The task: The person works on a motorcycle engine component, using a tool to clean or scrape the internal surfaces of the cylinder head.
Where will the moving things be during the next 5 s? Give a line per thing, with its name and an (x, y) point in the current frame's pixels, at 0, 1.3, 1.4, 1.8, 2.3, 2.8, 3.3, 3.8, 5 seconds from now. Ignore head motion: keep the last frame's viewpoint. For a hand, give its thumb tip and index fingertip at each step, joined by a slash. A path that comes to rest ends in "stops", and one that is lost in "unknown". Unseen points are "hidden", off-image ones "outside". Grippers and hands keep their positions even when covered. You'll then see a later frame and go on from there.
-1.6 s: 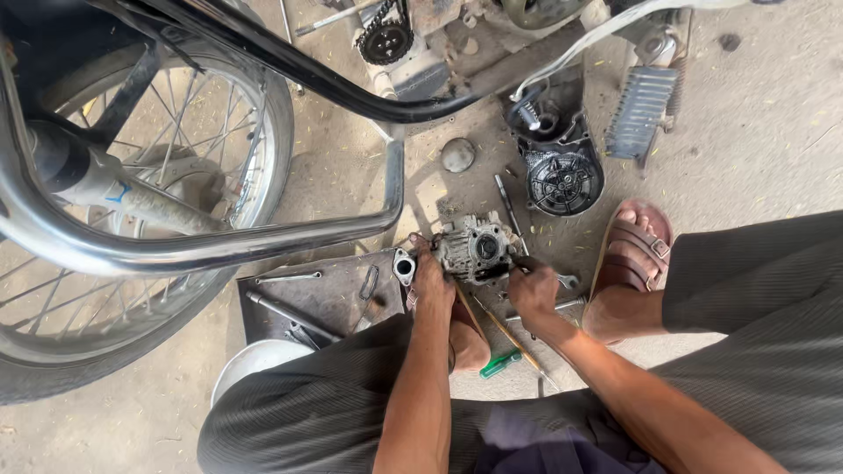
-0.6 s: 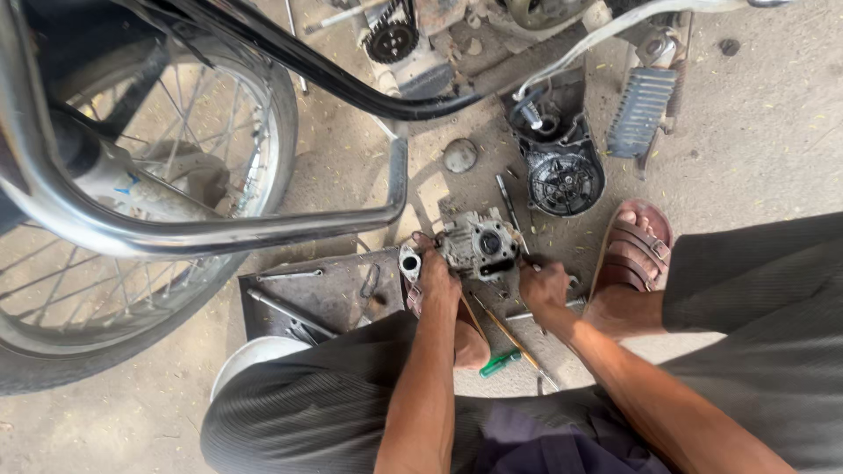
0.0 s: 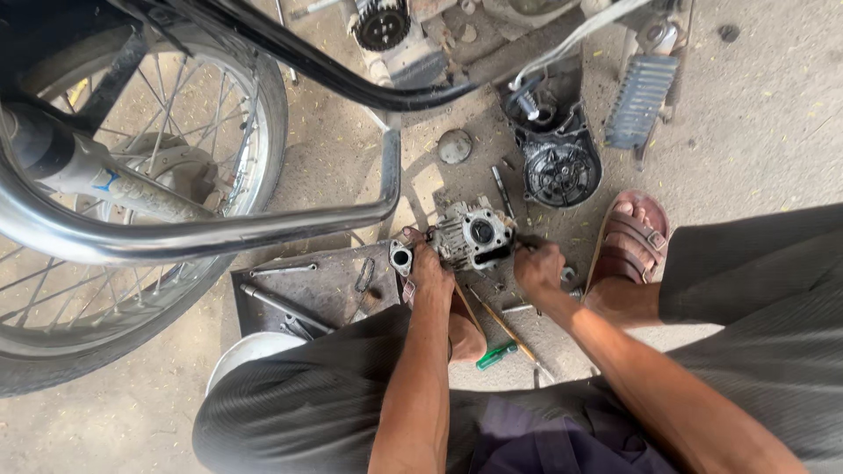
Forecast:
grey finned cylinder head with intake pipe: (468, 237) (485, 242) (488, 238) (486, 229) stops
small dark scraping tool: (526, 242) (533, 257) (532, 255) (524, 252) (527, 246) (524, 240) (525, 234) (519, 241) (519, 263)
left hand: (425, 246)/(421, 234) (478, 239)/(456, 230) (484, 248)/(458, 227) (462, 240)/(456, 249) (462, 235)/(458, 249) (463, 235)/(462, 237) (466, 239)/(460, 231) (465, 232)/(459, 225) (466, 230)/(461, 220)
right hand: (525, 259)/(517, 249) (524, 258)/(520, 266) (524, 258)/(521, 271) (522, 263)/(514, 257) (523, 257)/(517, 255) (522, 254)/(513, 244) (523, 246)/(514, 237) (515, 252)/(512, 252) (515, 268)/(508, 269)

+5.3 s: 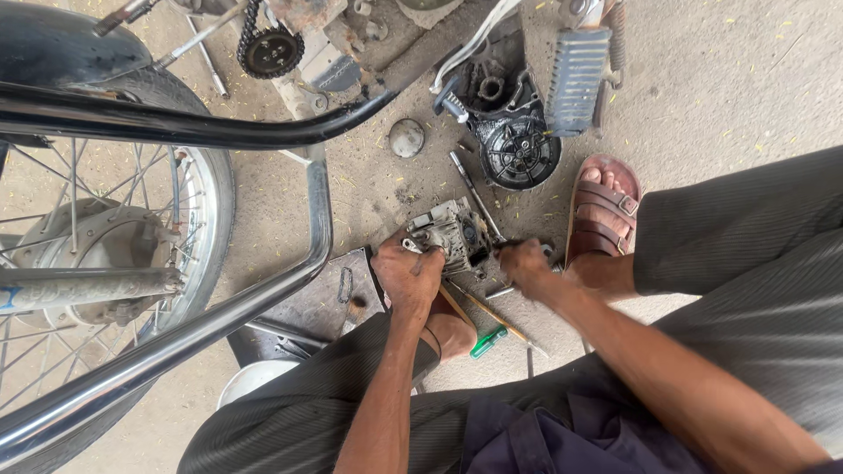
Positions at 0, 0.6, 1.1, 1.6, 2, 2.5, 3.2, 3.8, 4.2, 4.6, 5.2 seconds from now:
small dark scraping tool: (506, 245) (503, 247) (496, 254) (497, 248) (495, 244) (493, 248) (504, 227) (463, 237) (461, 230) (474, 222) (485, 226)
left hand: (432, 248)/(430, 233) (430, 248)/(419, 235) (426, 250)/(418, 243) (401, 252)/(375, 264) (404, 254)/(377, 259) (406, 255)/(374, 257) (408, 256)/(388, 268) (417, 251)/(400, 251) (414, 258)/(397, 255) (411, 254)/(386, 250) (414, 258)/(395, 255)
right hand: (502, 259)/(503, 264) (493, 265)/(490, 262) (497, 263)/(491, 257) (490, 253)/(492, 252) (488, 257)/(480, 256) (482, 249)/(480, 249) (489, 227)/(494, 229) (469, 228)/(465, 221) (467, 224)/(466, 221) (468, 219)/(461, 217) (483, 224)/(479, 217)

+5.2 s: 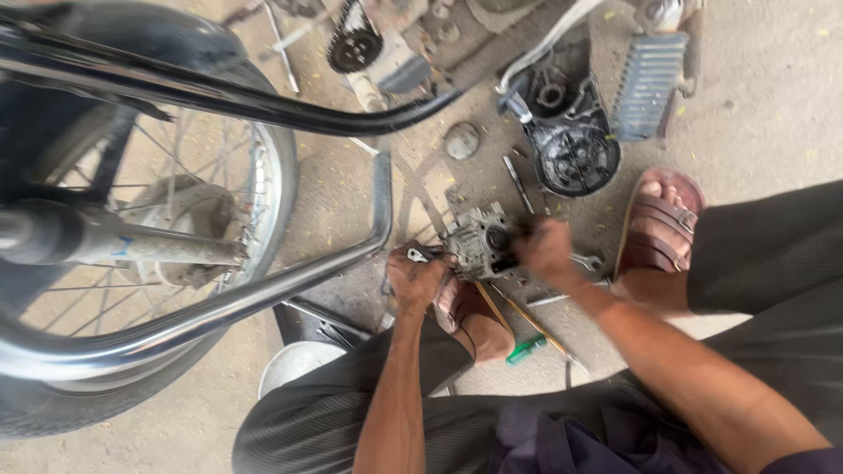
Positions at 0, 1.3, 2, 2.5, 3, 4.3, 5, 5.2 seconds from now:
small dark scraping tool: (519, 232) (511, 247) (512, 244) (517, 236) (511, 242) (487, 235) (505, 247) (505, 247)
left hand: (447, 256)/(428, 251) (443, 254)/(414, 244) (440, 254)/(416, 245) (442, 256)/(414, 246) (440, 255)/(420, 251) (436, 256)/(409, 246) (436, 256)/(415, 253) (436, 254)/(415, 257)
right hand: (517, 230)/(514, 222) (513, 244)/(501, 236) (521, 246)/(510, 237) (518, 239)/(510, 230) (513, 236)/(505, 226) (485, 247)/(481, 246) (508, 241)/(508, 237) (509, 246)/(498, 233)

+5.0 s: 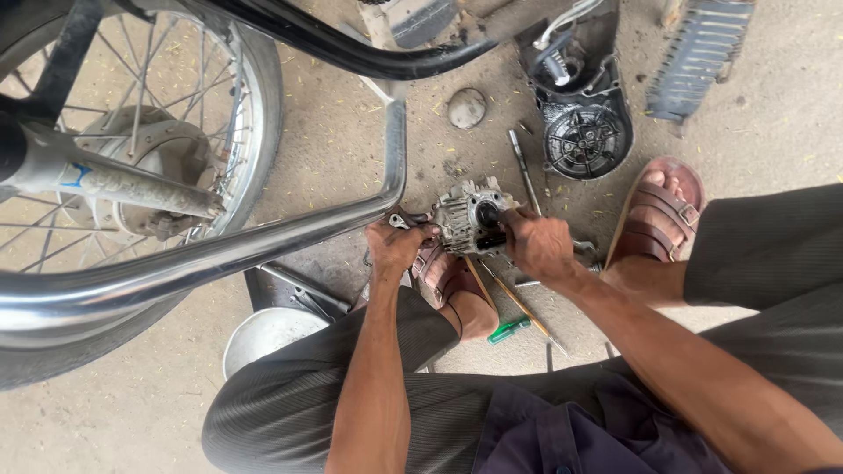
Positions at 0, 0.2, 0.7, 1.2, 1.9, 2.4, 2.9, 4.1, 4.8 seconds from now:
small dark scraping tool: (504, 226) (506, 226) (502, 225) (510, 213) (509, 206) (510, 224) (526, 207) (521, 220) (517, 223)
left hand: (433, 229)/(410, 224) (433, 227)/(410, 229) (434, 227)/(412, 223) (433, 226)/(412, 228) (437, 225)/(420, 223) (444, 225)/(429, 221) (437, 217)/(432, 218) (437, 217)/(433, 215) (445, 216)/(433, 216)
right hand: (508, 220)/(508, 217) (510, 225)/(500, 211) (510, 224)/(503, 220) (518, 216)/(517, 216) (522, 208)/(508, 212) (514, 226)/(509, 226) (530, 219)/(513, 206) (511, 232)/(508, 231) (522, 224)/(518, 227)

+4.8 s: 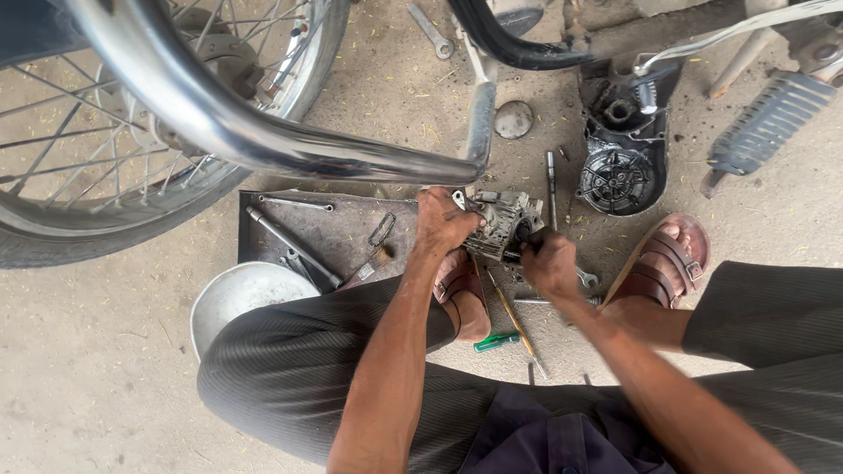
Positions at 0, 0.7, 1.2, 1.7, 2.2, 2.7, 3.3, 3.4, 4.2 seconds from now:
small dark scraping tool: (532, 242) (546, 239) (537, 233) (534, 240) (538, 234) (539, 235) (527, 216) (524, 212) (585, 214)
left hand: (475, 215)/(462, 211) (467, 212)/(460, 198) (468, 215)/(461, 210) (467, 207)/(460, 197) (467, 207)/(463, 200) (461, 206)/(455, 195) (467, 209)/(457, 205) stops
right hand: (537, 244)/(531, 247) (552, 238)/(552, 227) (546, 227)/(547, 222) (532, 245)/(526, 244) (540, 232)/(531, 228) (545, 233)/(543, 233) (551, 218)/(544, 222) (548, 213)/(544, 219) (586, 223)/(570, 208)

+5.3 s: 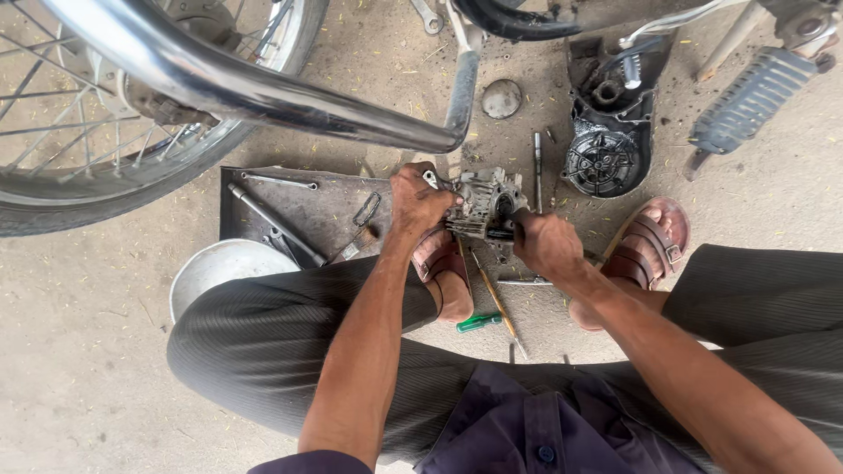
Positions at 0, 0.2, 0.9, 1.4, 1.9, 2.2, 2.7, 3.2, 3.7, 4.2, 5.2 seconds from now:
grey finned cylinder head with intake pipe: (486, 205) (491, 206) (489, 211) (496, 206) (497, 207) (493, 208) (493, 214) (494, 218) (505, 212) stops
small dark scraping tool: (516, 226) (519, 214) (515, 216) (532, 217) (532, 218) (527, 215) (521, 220) (521, 231) (529, 231) (528, 219) (544, 221)
left hand: (454, 193)/(441, 189) (457, 196)/(443, 183) (452, 202)/(422, 177) (455, 201)/(446, 192) (455, 199)/(448, 191) (451, 200)/(444, 194) (450, 198)/(440, 187) (448, 194)/(450, 190) stops
right hand: (521, 224)/(519, 225) (516, 215)/(512, 218) (520, 227)/(517, 222) (537, 219)/(517, 206) (540, 228)/(520, 215) (531, 226)/(524, 216) (527, 230)/(514, 231) (533, 237)/(526, 242) (529, 229)/(527, 228) (554, 227)/(548, 227) (546, 223)/(535, 214)

